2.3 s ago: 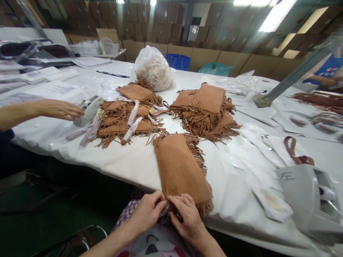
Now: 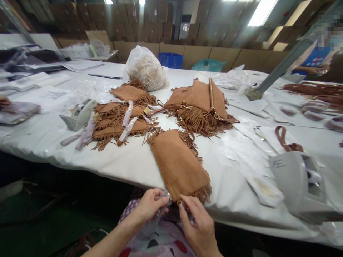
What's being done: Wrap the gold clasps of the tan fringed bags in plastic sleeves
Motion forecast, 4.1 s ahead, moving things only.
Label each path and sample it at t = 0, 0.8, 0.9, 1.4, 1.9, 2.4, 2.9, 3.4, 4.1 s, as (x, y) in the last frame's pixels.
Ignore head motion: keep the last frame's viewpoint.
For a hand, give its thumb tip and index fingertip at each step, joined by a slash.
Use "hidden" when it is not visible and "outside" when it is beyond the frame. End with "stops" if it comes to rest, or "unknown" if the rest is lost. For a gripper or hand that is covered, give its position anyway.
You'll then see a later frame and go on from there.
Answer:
tan fringed bag: (178, 166) (175, 164) (174, 164) (172, 161) (173, 162) (174, 163) stops
translucent plastic sleeve: (163, 198) (151, 194) (151, 194) (150, 190) (147, 193) (148, 196) (143, 200) (140, 215) (152, 199)
left hand: (173, 197)/(169, 201) (154, 191)/(152, 196) (154, 190)/(152, 194) (151, 188)/(150, 179) (150, 194)/(152, 197) (149, 199)/(151, 199) (149, 196)/(147, 205) (152, 193)/(153, 205) (155, 196)/(150, 204)
right hand: (183, 208)/(179, 197) (156, 193)/(151, 187) (158, 193)/(150, 190) (153, 195)/(155, 196) (154, 192)/(154, 196) (155, 193)/(155, 196) (159, 195)/(153, 200) (157, 204)/(151, 195) (162, 202)/(153, 199)

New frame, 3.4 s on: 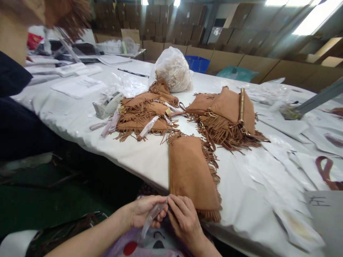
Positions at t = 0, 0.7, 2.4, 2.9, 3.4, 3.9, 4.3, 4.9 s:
translucent plastic sleeve: (153, 215) (167, 203) hidden hidden (167, 204) (164, 203) (165, 201) (167, 199)
right hand: (171, 208)/(166, 198) (177, 208)/(168, 202) outside outside (199, 221)/(197, 229) (169, 199)/(170, 212) (168, 197)/(173, 213) (171, 197)/(172, 216)

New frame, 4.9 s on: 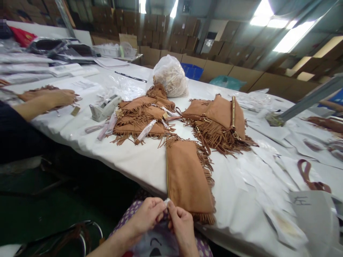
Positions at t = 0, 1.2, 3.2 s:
translucent plastic sleeve: (166, 203) (150, 217) (159, 215)
left hand: (168, 199)/(163, 213) (162, 198)/(163, 207) (176, 254)/outside
right hand: (169, 201)/(170, 220) (162, 194)/(163, 198) (212, 217)/(210, 206)

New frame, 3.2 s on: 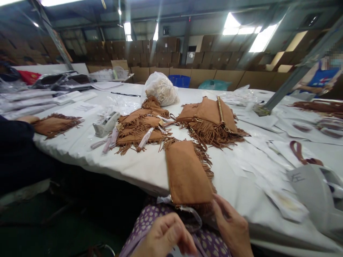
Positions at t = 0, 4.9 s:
tan fringed bag: (188, 173) (140, 112)
right hand: (213, 201)/(211, 193) (228, 113)/(238, 112)

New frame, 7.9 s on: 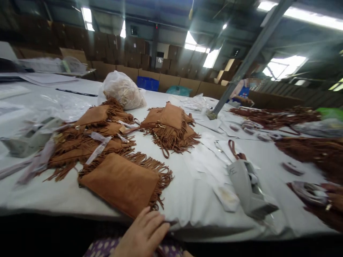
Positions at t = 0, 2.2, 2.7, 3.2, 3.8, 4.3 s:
tan fringed bag with wrist strap: (122, 183) hidden hidden (118, 174) (116, 179) (118, 180)
translucent plastic sleeve: hidden hidden hidden (163, 164) (157, 190) (160, 195)

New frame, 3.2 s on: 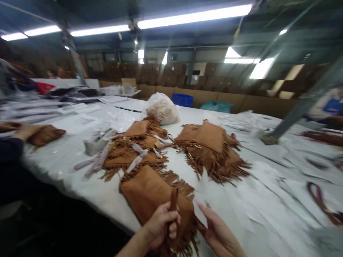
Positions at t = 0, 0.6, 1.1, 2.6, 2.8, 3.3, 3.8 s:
tan fringed bag with wrist strap: (153, 196) (150, 201) (152, 203) (158, 216) (158, 216) (156, 213) (155, 213)
translucent plastic sleeve: (201, 200) (194, 235) (197, 245) outside (234, 256) (223, 250) outside
left hand: (182, 214)/(180, 212) (197, 227)/(187, 228) (202, 238)/(194, 239) outside outside (216, 253)/outside outside/(214, 226)
right hand: (202, 207)/(197, 208) (191, 242)/(185, 236) outside (247, 253)/(236, 243) (245, 251)/(230, 240) (227, 248)/(214, 236) outside/(204, 253)

